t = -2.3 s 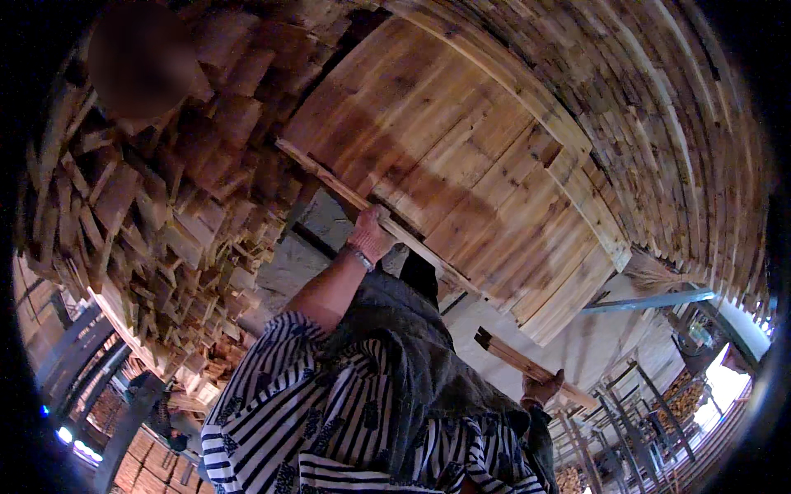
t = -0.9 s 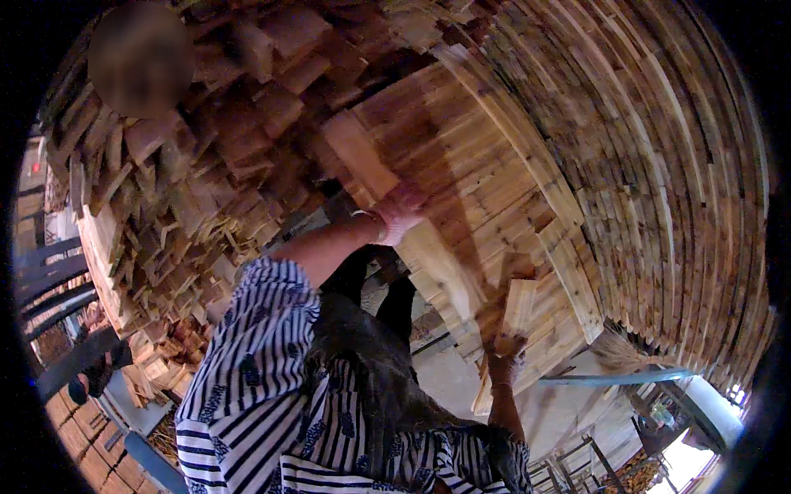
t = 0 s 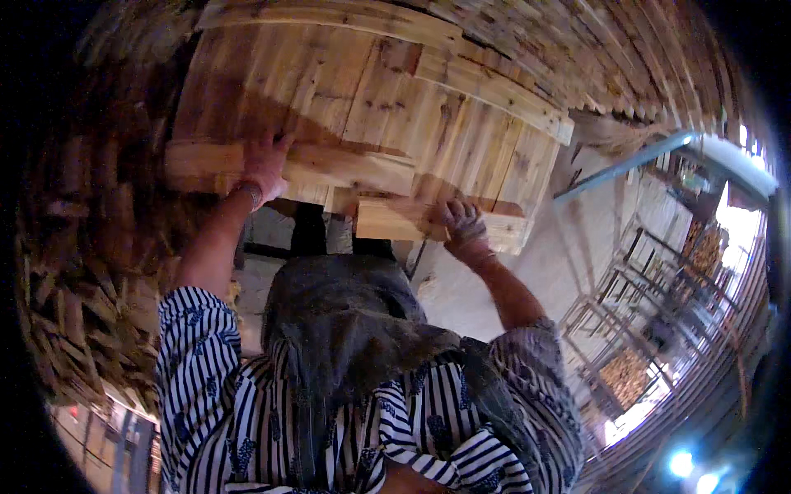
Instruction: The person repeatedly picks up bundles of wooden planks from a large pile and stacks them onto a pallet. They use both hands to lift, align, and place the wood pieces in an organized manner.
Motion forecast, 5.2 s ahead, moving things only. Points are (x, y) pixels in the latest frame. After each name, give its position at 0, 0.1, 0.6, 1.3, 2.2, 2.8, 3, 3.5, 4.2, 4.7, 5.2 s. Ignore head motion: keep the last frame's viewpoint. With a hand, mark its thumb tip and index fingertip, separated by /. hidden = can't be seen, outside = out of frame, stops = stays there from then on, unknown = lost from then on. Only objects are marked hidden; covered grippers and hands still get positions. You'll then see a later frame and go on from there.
long wooden plank: (290, 167) (287, 166) (285, 165) (267, 148) stops
short wooden plank: (440, 225) (447, 219) (452, 217) (450, 164) (247, 217) (250, 253) (233, 269) (152, 301) (90, 323) (109, 325) hidden
left hand: (281, 174)/(284, 131) (276, 177)/(286, 132) (276, 176)/(285, 130) (324, 235)/(309, 216) (270, 224)/(276, 205) (278, 249)/(264, 237) (249, 290)/(238, 266) (151, 344)/(146, 326) (168, 343)/(160, 332) (165, 329)/(165, 319) (120, 345)/(126, 333)
right hand: (445, 234)/(444, 205) (445, 227)/(445, 197) (456, 229)/(454, 195) (450, 207)/(453, 164) (303, 236)/(277, 196) (321, 255)/(295, 226) (298, 265)/(266, 235) (202, 326)/(163, 272) (104, 346)/(89, 317) (125, 323)/(103, 310) (96, 308)/(85, 279)

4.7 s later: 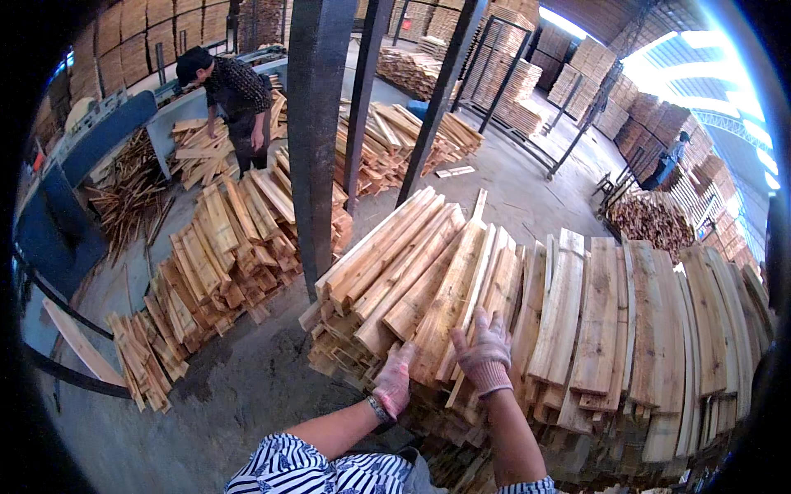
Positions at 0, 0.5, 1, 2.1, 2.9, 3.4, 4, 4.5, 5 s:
bundle of wooden planks: (457, 296) (481, 291) (465, 312) (444, 364) (588, 445) outside outside stops
golden wooden plank: hidden hidden hidden hidden hidden (540, 468) (513, 465) (521, 446) (535, 415)
dark-streaked wooden plank: hidden hidden hidden hidden hidden (500, 469) (474, 459) (518, 430) (518, 430)
pale wooden plank: hidden hidden hidden hidden hidden hidden outside outside (501, 464)
left hand: (407, 355)/(403, 343) (470, 336)/(448, 311) (450, 367)/(423, 343) (394, 362)/(404, 363) (524, 405)/(540, 393) (527, 450)/(530, 452) (490, 468)/(520, 459) (503, 447)/(530, 438) (511, 423)/(537, 406)
right hand: (460, 332)/(487, 311) (497, 312)/(513, 306) (475, 338)/(502, 324) (450, 408)/(443, 389) (543, 477)/(559, 462) outside outside (471, 490)/outside (493, 469)/(497, 490)

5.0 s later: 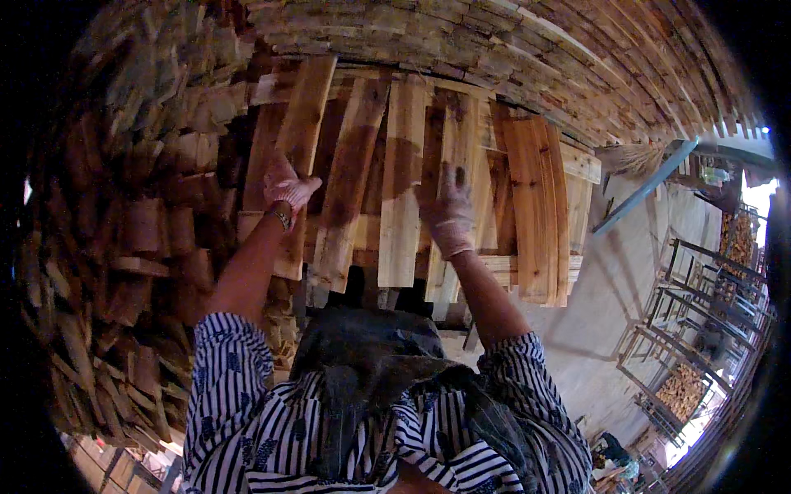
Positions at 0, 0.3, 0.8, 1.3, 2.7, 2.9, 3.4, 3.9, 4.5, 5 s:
pale wooden plank: (402, 182) (409, 183) (364, 172) stops
knotty pale wooden plank: (456, 195) (460, 190) (460, 190) (425, 179) (381, 176) stops
wide tan wooden plank: hidden hidden hidden hidden hidden hidden (495, 207) (454, 188) (423, 186) (423, 186)
tan wooden plank: hidden hidden hidden hidden hidden hidden (545, 217) (545, 217) (548, 219) (468, 186)
left hand: (326, 183)/(282, 150) (311, 182)/(280, 156) (300, 183)/(280, 158) (305, 182)/(281, 158) (314, 187)/(287, 152) (324, 192)/(292, 156) (335, 193)/(293, 165) (339, 198)/(302, 164) (320, 192)/(281, 158) (320, 195)/(284, 162)
right hand: (416, 193)/(450, 164) (392, 192)/(421, 162) (385, 183)/(411, 157) (408, 185)/(431, 156) (515, 224)/(547, 193) (516, 226)/(546, 199) (485, 217)/(501, 187) (429, 189)/(459, 163) (529, 232)/(556, 213) (446, 195)/(470, 178)

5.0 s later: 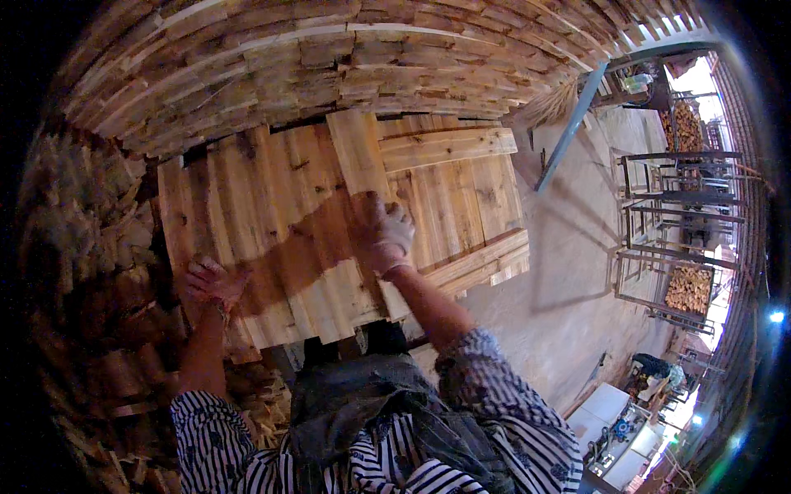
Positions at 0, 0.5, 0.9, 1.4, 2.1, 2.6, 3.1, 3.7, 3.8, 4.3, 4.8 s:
tan wooden plank: (373, 210) (396, 211) (412, 212) (369, 229) hidden hidden hidden hidden hidden hidden hidden
left hand: (244, 275)/(198, 258) (251, 272)/(205, 258) (260, 269)/(211, 254) (266, 336)/(244, 324) outside outside outside (349, 441)/(348, 437) (347, 434)/(343, 430) (308, 420)/(305, 416) (303, 423)/(299, 420)
right hand: (359, 226)/(376, 198) (392, 221)/(405, 201) (403, 221)/(418, 199) (355, 229)/(363, 205) (268, 394)/(250, 386) outside outside outside stops

